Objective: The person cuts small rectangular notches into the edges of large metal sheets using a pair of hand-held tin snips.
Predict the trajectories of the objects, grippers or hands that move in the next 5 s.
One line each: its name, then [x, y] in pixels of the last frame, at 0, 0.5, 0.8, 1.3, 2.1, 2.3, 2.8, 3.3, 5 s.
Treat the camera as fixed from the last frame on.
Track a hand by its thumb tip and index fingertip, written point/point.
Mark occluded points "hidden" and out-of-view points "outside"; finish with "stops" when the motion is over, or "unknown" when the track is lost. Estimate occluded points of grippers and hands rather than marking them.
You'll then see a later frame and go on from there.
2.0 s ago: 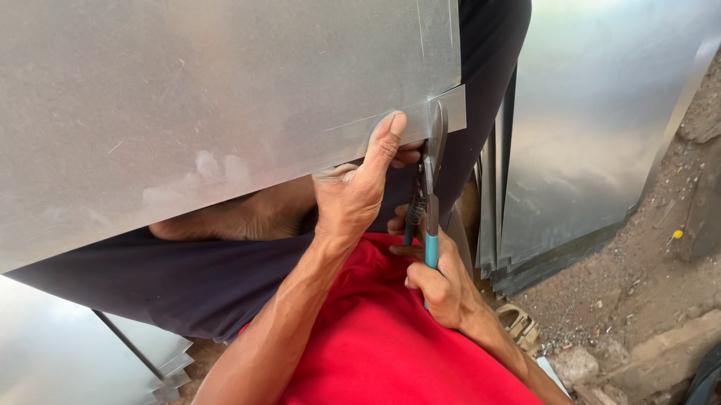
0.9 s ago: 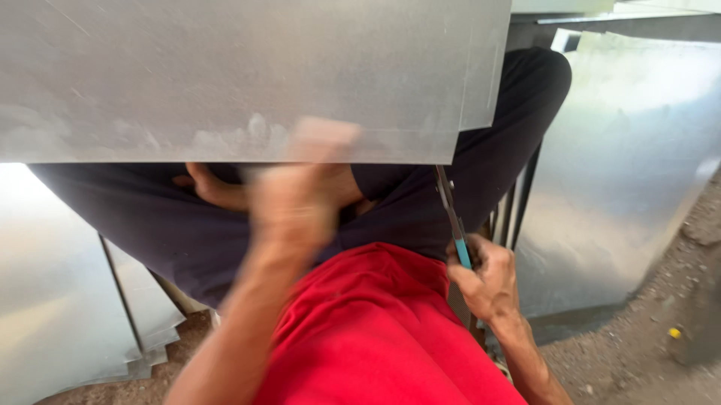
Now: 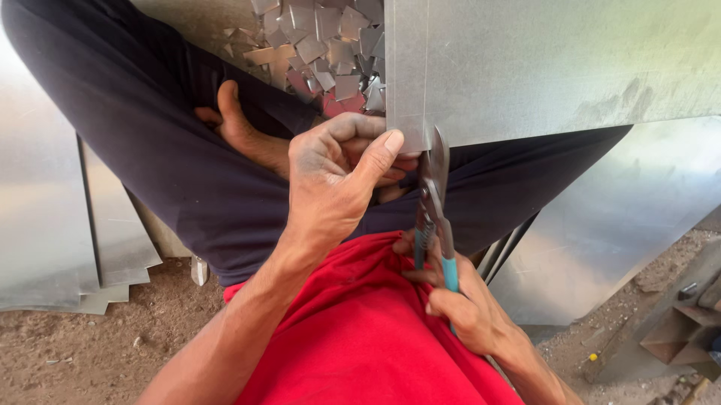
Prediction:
teal-handled tin snips: [435, 211] [438, 205] [438, 204] [493, 240] [483, 221] [473, 242] [445, 201] [445, 201] [455, 205]
large metal sheet: [552, 65] [552, 73] [579, 73] [462, 34] [464, 20] [380, 20] outside outside outside
left hand: [396, 136]/[400, 134] [395, 142]/[397, 143] [419, 4]/[398, 69] [538, 146]/[539, 140] [528, 148]/[508, 140] [546, 156]/[525, 163] [377, 51]/[349, 101] [268, 51]/[287, 125] outside
right hand: [440, 303]/[406, 246] [437, 274]/[432, 270] [445, 274]/[445, 276] [484, 299]/[469, 239] [516, 274]/[524, 266] [480, 279]/[482, 266] [567, 127]/[546, 105] [500, 124]/[506, 120] [449, 273]/[486, 250]

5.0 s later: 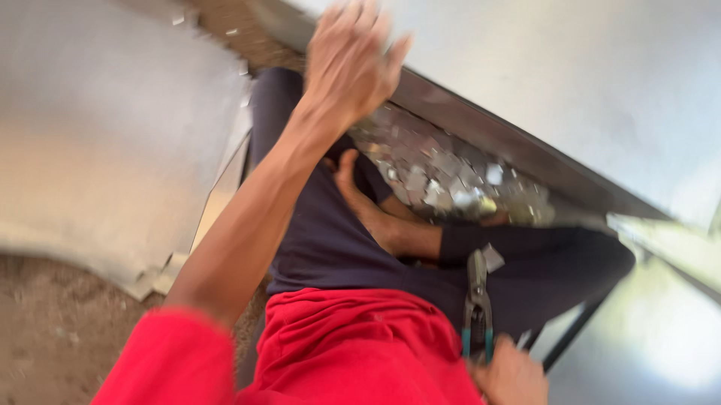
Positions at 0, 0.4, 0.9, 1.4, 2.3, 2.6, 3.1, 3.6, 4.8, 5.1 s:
teal-handled tin snips: [478, 306] [483, 319] [458, 299] [446, 258] [468, 299] [510, 309] [503, 290] [504, 298] [460, 281] [458, 266]
large metal sheet: [563, 73] [585, 92] [572, 132] [543, 134] [475, 128] [456, 129] [454, 135] [462, 126] [571, 168] [566, 169]
left hand: [410, 32]/[386, 21] outside/[340, 17] [424, 183]/[427, 178] [426, 181]/[429, 179] [439, 155]/[439, 177] [534, 213]/[534, 219] [525, 225]/[528, 218] [536, 219]/[526, 213] [444, 189]/[443, 189] [455, 189]/[455, 191]
right hand: [460, 360]/[497, 353] [491, 369]/[506, 365] [461, 354]/[450, 326] [438, 321]/[423, 268] [480, 351]/[459, 317] [486, 351]/[476, 305] [486, 337]/[485, 285] [506, 334]/[518, 320] [452, 344]/[430, 297] [449, 330]/[434, 278]

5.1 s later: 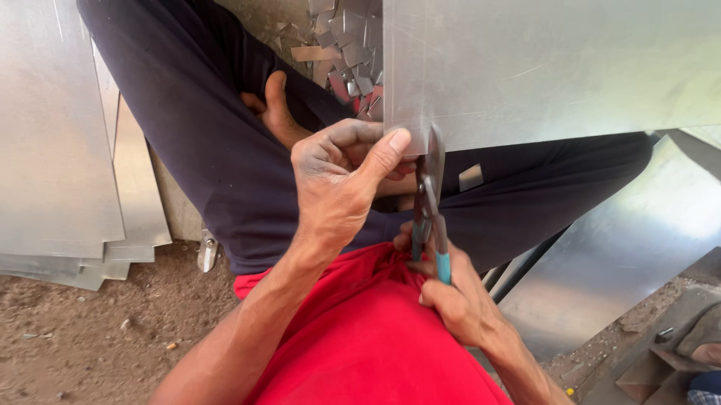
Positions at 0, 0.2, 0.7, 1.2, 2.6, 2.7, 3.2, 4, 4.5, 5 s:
teal-handled tin snips: [430, 207] [432, 206] [433, 212] [523, 243] [511, 257] [548, 273] [458, 237] [427, 204] [445, 229] [501, 229]
large metal sheet: [552, 70] [549, 72] [559, 82] [442, 56] [388, 42] [402, 45] [551, 65] [538, 55] [559, 70] [417, 40]
left hand: [399, 137]/[401, 135] [400, 139]/[402, 138] [409, 26]/[386, 94] [541, 171]/[538, 170] [350, 130]/[335, 140] [238, 66]/[249, 68] [460, 129]/[457, 121] [387, 139]/[388, 126] [397, 71]/[395, 119] [541, 152]/[537, 144]
right hand: [430, 297]/[405, 235] [431, 283]/[411, 246] [438, 274]/[434, 274] [491, 303]/[476, 251] [508, 309]/[517, 283] [517, 312]/[517, 295] [448, 294]/[439, 280] [425, 278]/[415, 261] [457, 294]/[456, 285] [473, 288]/[461, 234]

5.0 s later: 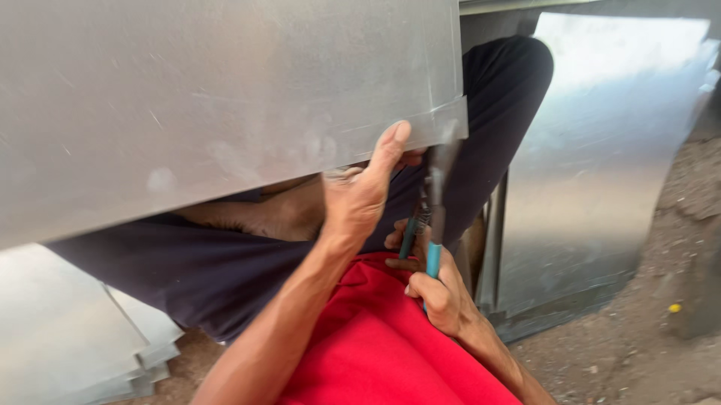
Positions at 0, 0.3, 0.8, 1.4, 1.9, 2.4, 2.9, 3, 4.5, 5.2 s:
teal-handled tin snips: [429, 211] [425, 198] [447, 188] [465, 201] [372, 227] [365, 215] [380, 222] [434, 241] [462, 228] [402, 285]
large metal sheet: [225, 96] [236, 102] [229, 91] [186, 125] [317, 93] [300, 103] [335, 94] [296, 104] [232, 91] [92, 169]
left hand: [402, 134]/[404, 125] [402, 136]/[403, 126] [394, 130]/[387, 125] [92, 217]/[69, 190] [241, 189]/[248, 181] [252, 194]/[259, 186] [220, 119]/[249, 159] [281, 150]/[312, 186] [465, 146]/[449, 139] [179, 293]/[195, 303]
right hand: [417, 281]/[396, 230] [418, 276]/[403, 218] [465, 242]/[469, 227] [456, 262]/[448, 256] [387, 317]/[350, 274] [370, 295]/[360, 282] [402, 290]/[397, 280] [452, 295]/[425, 273] [469, 253]/[482, 238] [316, 197]/[318, 185]

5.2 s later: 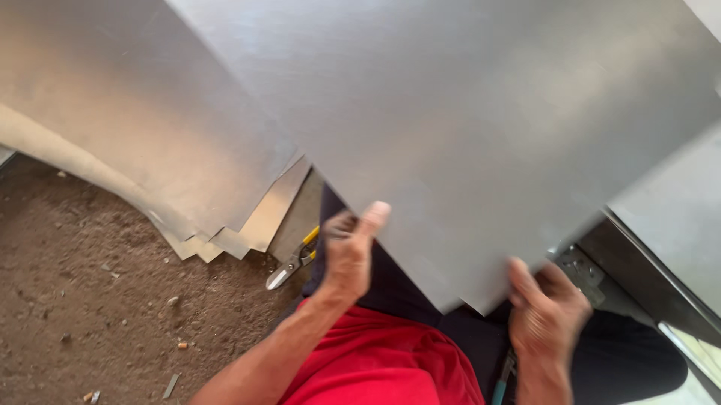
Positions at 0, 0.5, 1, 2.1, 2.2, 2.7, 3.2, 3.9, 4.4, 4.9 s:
teal-handled tin snips: [505, 377] [505, 377] [523, 343] [526, 293] [527, 276] [529, 274] [544, 313] [577, 323] [589, 342] [550, 345]
large metal sheet: [467, 113] [171, 91] [349, 51] stops
large metal sheet with white stain: [682, 225] [682, 225] [695, 117] [686, 206] [685, 210] [663, 225] [627, 210] [486, 142] [488, 132] [540, 119]
left hand: [384, 210]/[382, 226] [197, 178]/[191, 180] [489, 8]/outside [520, 202]/[526, 195] [523, 204]/[529, 199] [523, 208]/[527, 206] [558, 169]/[531, 203] [609, 272]/[612, 265] [619, 260]/[608, 252] [431, 66]/[439, 57]
right hand: [515, 260]/[520, 254] [297, 172]/[296, 168] [514, 331]/[537, 353] [493, 371]/[478, 319] [494, 356]/[480, 303] [500, 342]/[495, 324] [526, 381]/[517, 359] [507, 355]/[515, 316] [551, 394]/[558, 391] [506, 382]/[499, 378]

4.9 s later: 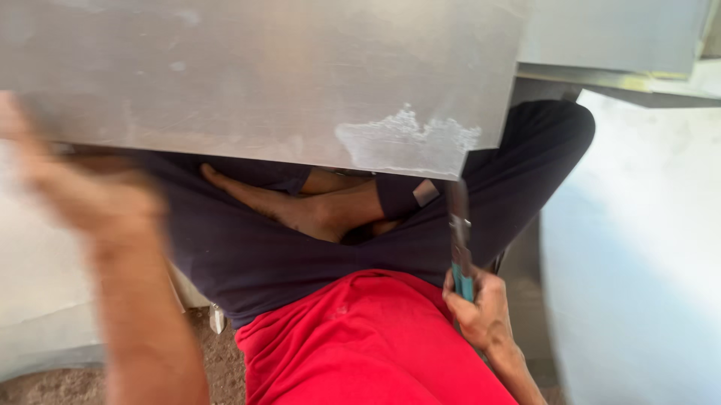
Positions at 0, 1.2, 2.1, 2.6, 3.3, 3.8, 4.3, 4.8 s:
teal-handled tin snips: [460, 242] [378, 209] [473, 222] [472, 219] [488, 243] [392, 234] [349, 197] [347, 194]
large metal sheet with white stain: [265, 77] [430, 65] [342, 84] [336, 72] [313, 72] [422, 61] [387, 68] [396, 60]
left hand: [106, 113]/[119, 87] [305, 74]/[302, 116] [476, 160]/[476, 152] [457, 138]/[444, 135] [76, 103]/[110, 83] [277, 154]/[288, 150] [284, 155]/[289, 144] [248, 39]/[243, 109]
right hand: [455, 293]/[450, 291] [382, 272]/[381, 275] [451, 285]/[442, 238] [491, 272]/[495, 265] [471, 297]/[464, 290] [403, 315]/[375, 268] [355, 282]/[337, 237] [354, 263]/[353, 263]

